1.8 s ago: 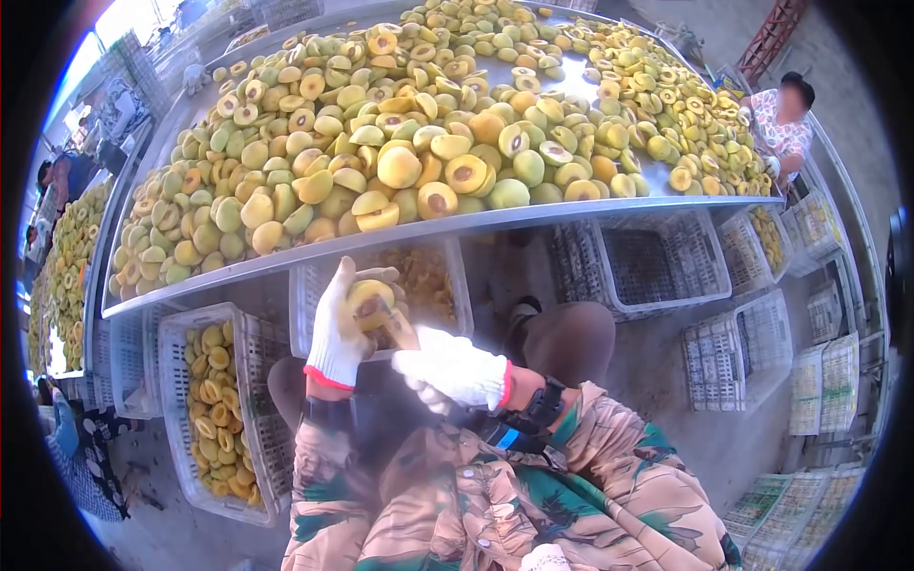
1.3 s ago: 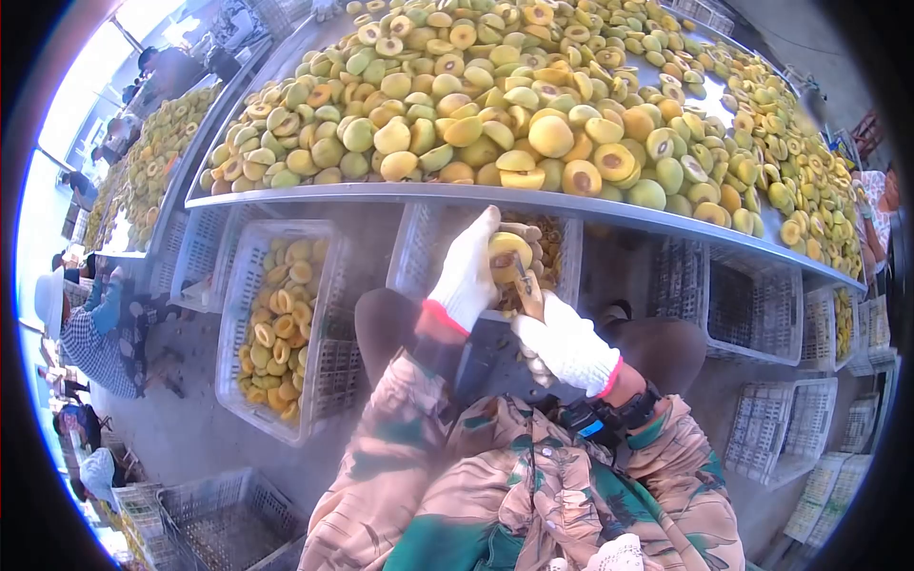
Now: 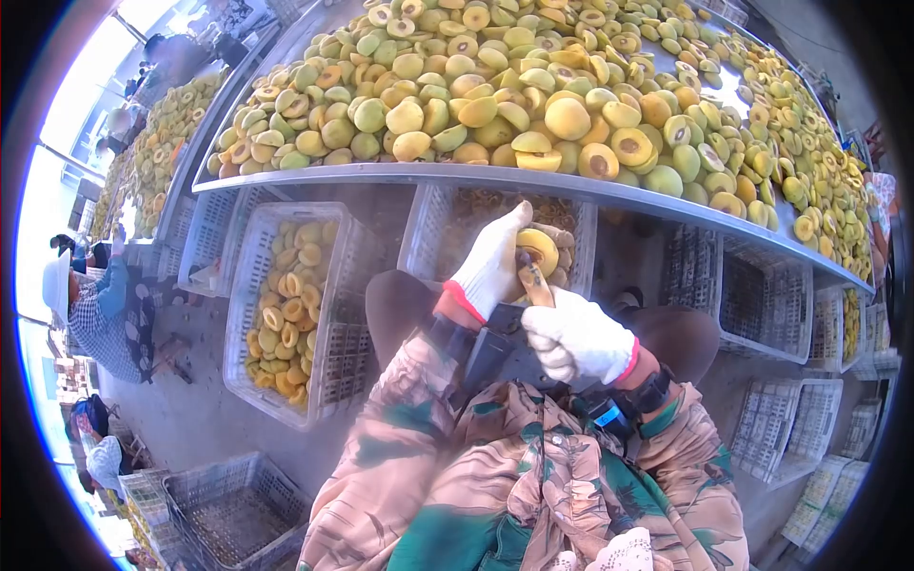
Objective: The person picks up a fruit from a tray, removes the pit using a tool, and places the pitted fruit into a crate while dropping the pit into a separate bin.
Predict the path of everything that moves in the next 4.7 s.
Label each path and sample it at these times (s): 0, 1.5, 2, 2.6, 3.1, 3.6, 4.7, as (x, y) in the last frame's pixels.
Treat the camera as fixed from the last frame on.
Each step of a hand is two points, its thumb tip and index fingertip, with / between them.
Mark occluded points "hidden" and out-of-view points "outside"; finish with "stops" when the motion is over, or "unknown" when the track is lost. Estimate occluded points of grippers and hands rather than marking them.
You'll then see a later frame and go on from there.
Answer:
wooden-handled pitting knife: (536, 284) (522, 240) (536, 251) (527, 257) (531, 260) (533, 273) (535, 241)
yellow peach half: (411, 146) (506, 193) (516, 218) (512, 218) (517, 219) (525, 236) (519, 222)
left hand: (522, 202)/(564, 241) (462, 183)/(507, 178) (470, 183)/(512, 187) (468, 189)/(516, 195) (473, 191)/(521, 195) (489, 192)/(537, 213) (498, 217)/(517, 221)
right hand: (525, 317)/(532, 324) (506, 275)/(510, 266) (520, 284)/(534, 276) (512, 285)/(535, 270) (516, 291)/(523, 286) (523, 304)/(529, 302) (517, 263)/(528, 233)

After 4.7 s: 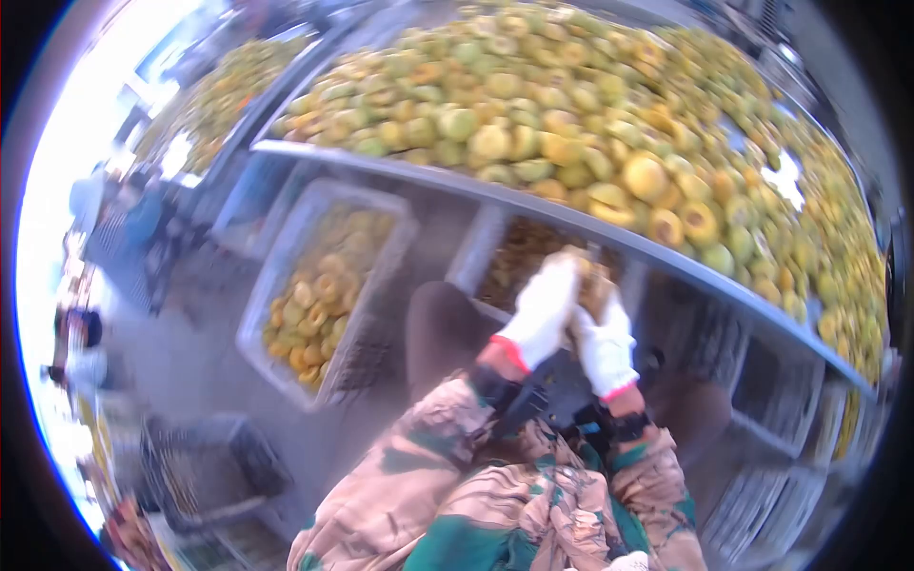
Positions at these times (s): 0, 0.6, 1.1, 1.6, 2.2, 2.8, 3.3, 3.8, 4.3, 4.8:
wooden-handled pitting knife: (596, 290) (609, 321) (609, 329) (588, 287) (616, 262) (599, 312) (589, 329) (588, 325) (612, 316) (613, 311)
greenish-yellow peach half: hidden hidden hidden (528, 215) (586, 281) (579, 283) (583, 289) (582, 290) hidden hidden
yellow peach half: (490, 143) (490, 143) (490, 143) (490, 143) (490, 143) (490, 143) (490, 143) (490, 143) (490, 143) (515, 185)
left hand: (565, 258)/(579, 266) (363, 200)/(331, 196) (467, 132)/(467, 103) (490, 193)/(546, 191) (561, 246)/(600, 256) (578, 250)/(603, 257) (563, 235)/(591, 266) (554, 234)/(592, 264) (377, 217)/(339, 211) (501, 149)/(479, 132)
right hand: (575, 307)/(590, 281) (588, 339)/(605, 329) (590, 346)/(603, 333) (570, 314)/(577, 297) (596, 286)/(616, 270) (578, 338)/(582, 340) (572, 350)/(579, 351) (582, 352)/(581, 361) (599, 333)/(605, 340) (599, 332)/(603, 335)

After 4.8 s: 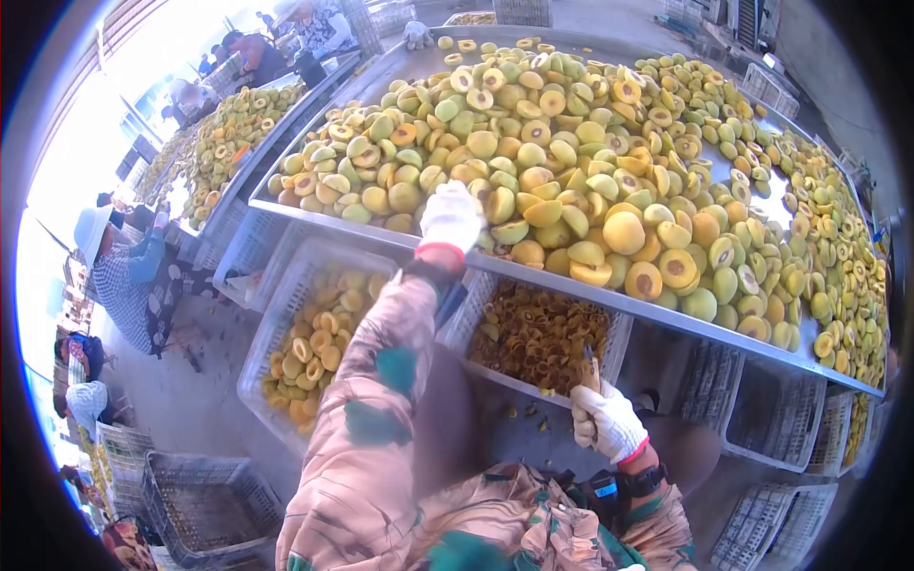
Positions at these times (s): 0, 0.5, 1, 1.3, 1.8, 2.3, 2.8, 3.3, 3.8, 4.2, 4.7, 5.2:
wooden-handled pitting knife: (590, 371) (561, 378) (566, 390) (559, 388) (564, 397) (592, 382) (598, 372) (624, 331) (562, 379) (561, 388) (568, 383) (573, 395)
yellow peach half: (490, 256) (523, 324) (545, 360) (561, 356) (562, 360) (490, 333) hidden hidden hidden hidden hidden hidden
pale yellow peach half: hidden hidden hidden hidden hidden hidden hidden (594, 340) (556, 351) (558, 355) (571, 351) (571, 357)
left hand: (480, 213)/(458, 197) (484, 283)/(523, 290) (541, 322)/(557, 324) (550, 313)/(568, 327) (558, 311)/(571, 335) (477, 290)/(487, 300) (548, 230)/(536, 196) (581, 363)/(588, 311) (523, 305)/(566, 321) (534, 306)/(569, 329) (552, 305)/(582, 326) (566, 303)/(587, 337)
right hand: (576, 393)/(581, 395) (540, 406)/(547, 401) (545, 416)/(551, 418) (542, 411)/(559, 404) (546, 424)/(549, 426) (578, 398)/(588, 404) (584, 390)/(585, 397) (609, 342)/(597, 345) (546, 410)/(562, 390) (546, 409)/(567, 395) (553, 403)/(563, 395) (557, 417)/(559, 416)

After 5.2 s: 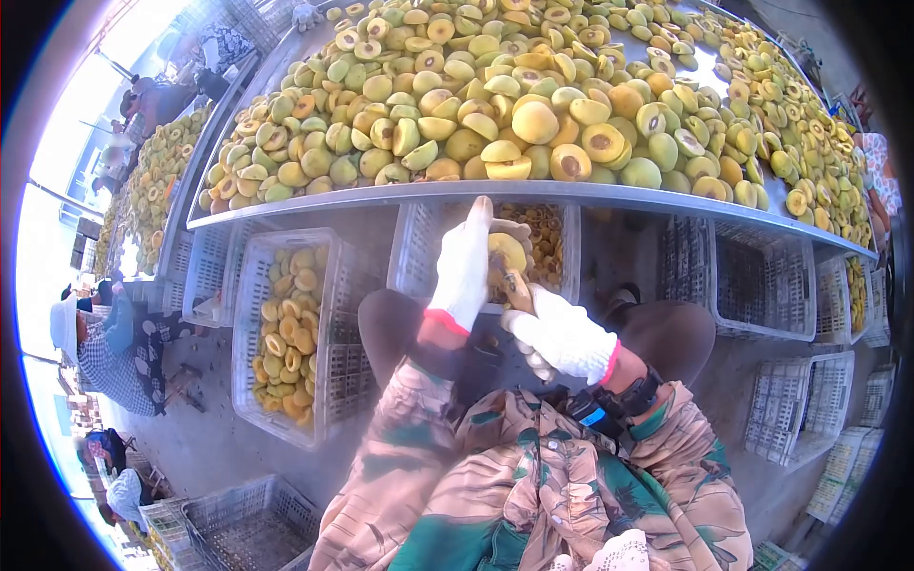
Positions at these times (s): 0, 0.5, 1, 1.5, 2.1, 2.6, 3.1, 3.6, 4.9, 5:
wooden-handled pitting knife: (518, 293) (510, 284) (507, 281) (502, 278) (503, 281) (539, 267) (541, 267) hidden (506, 281) (507, 283)
pale yellow peach half: (506, 254) (505, 251) (495, 245) (495, 240) (498, 252) (352, 272) hidden hidden hidden hidden
left hand: (480, 199)/(517, 230) (479, 198)/(519, 228) (457, 198)/(497, 221) (451, 193)/(498, 214) (459, 202)/(502, 224) (333, 256)/(337, 255) (389, 126)/(377, 118) (386, 137)/(383, 121) (445, 217)/(493, 225) (455, 215)/(499, 230)
right hand: (506, 320)/(512, 320) (513, 312)/(520, 317) (498, 305)/(509, 311) (490, 304)/(498, 303) (505, 308)/(506, 314) (530, 291)/(537, 296) (531, 290)/(538, 298) unknown

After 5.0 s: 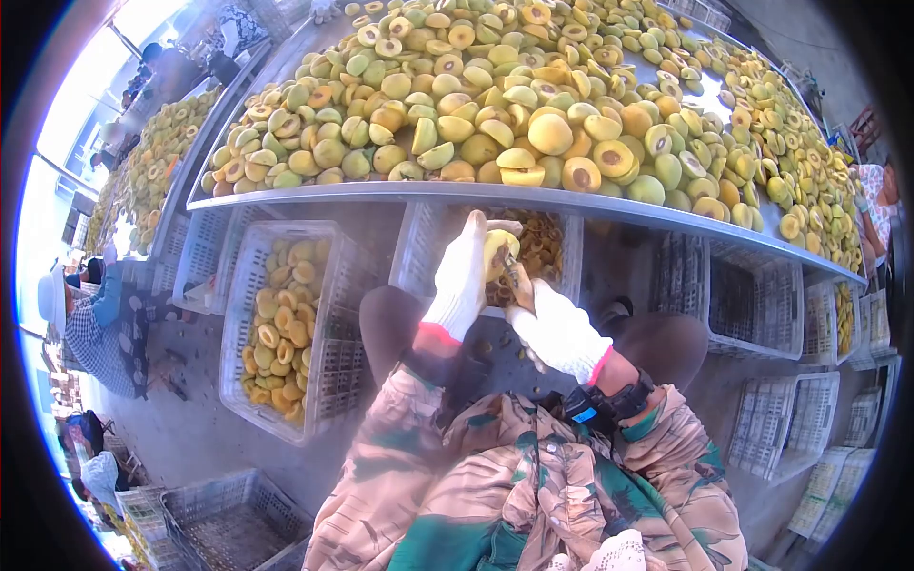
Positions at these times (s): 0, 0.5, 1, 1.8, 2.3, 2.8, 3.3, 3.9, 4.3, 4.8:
wooden-handled pitting knife: (520, 284) (523, 298) (544, 271) (546, 289) (528, 303) (601, 275) (562, 277) (540, 311) (547, 318) (528, 342)
yellow peach half: (498, 253) (509, 265) (465, 248) hidden hidden hidden hidden hidden hidden hidden
golden peach half: (516, 158) (516, 158) (516, 158) (516, 158) (516, 158) (507, 192) (495, 235) (519, 334) (525, 328) (504, 333)
left hand: (475, 215)/(514, 232) (471, 214)/(516, 238) (428, 211)/(465, 225) (421, 185)/(407, 178) (393, 211)/(393, 203) (544, 164)/(518, 146) (460, 206)/(498, 211) (505, 294)/(532, 315) (504, 308)/(527, 314) (482, 308)/(509, 313)
right hand: (510, 313)/(523, 311) (516, 326)/(521, 327) (545, 305)/(544, 311) (544, 302)/(555, 293) (525, 315)/(544, 313) (593, 287)/(597, 302) (552, 299)/(553, 302) (533, 329)/(538, 296) (533, 329)/(532, 328) (514, 359)/(526, 356)

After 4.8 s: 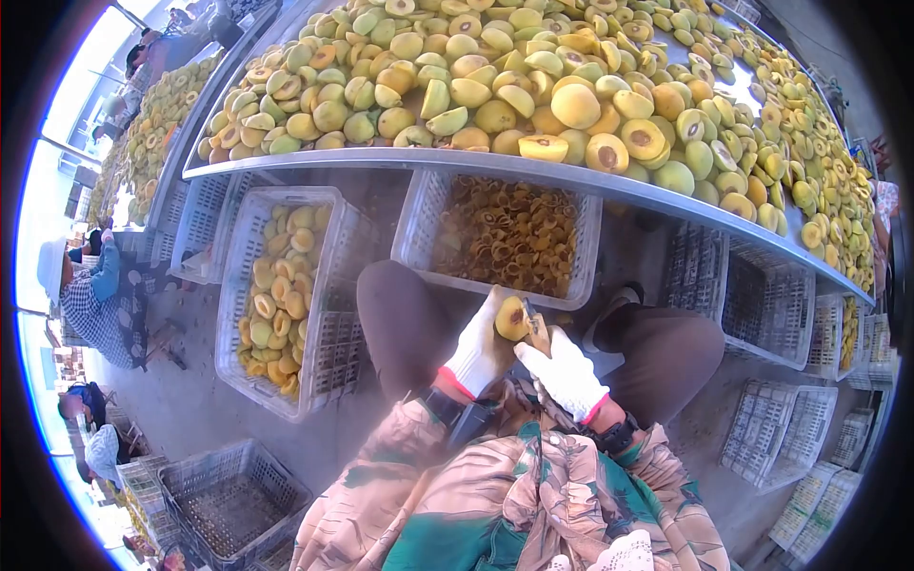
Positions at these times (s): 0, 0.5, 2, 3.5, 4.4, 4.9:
wooden-handled pitting knife: (537, 331) (530, 328) (522, 327) (561, 252) (546, 264) (598, 276)
golden peach half: (511, 318) (507, 303) (510, 295) hidden (526, 224) hidden
left hand: (490, 289)/(518, 296) (480, 270)/(515, 278) (483, 252)/(520, 273) (472, 220)/(471, 210) (497, 202)/(526, 206) (267, 241)/(236, 232)
right hand: (521, 349)/(534, 346) (517, 349)/(530, 337) (511, 350)/(529, 337) (553, 271)/(566, 278) (531, 286)/(535, 284) (577, 295)/(582, 294)

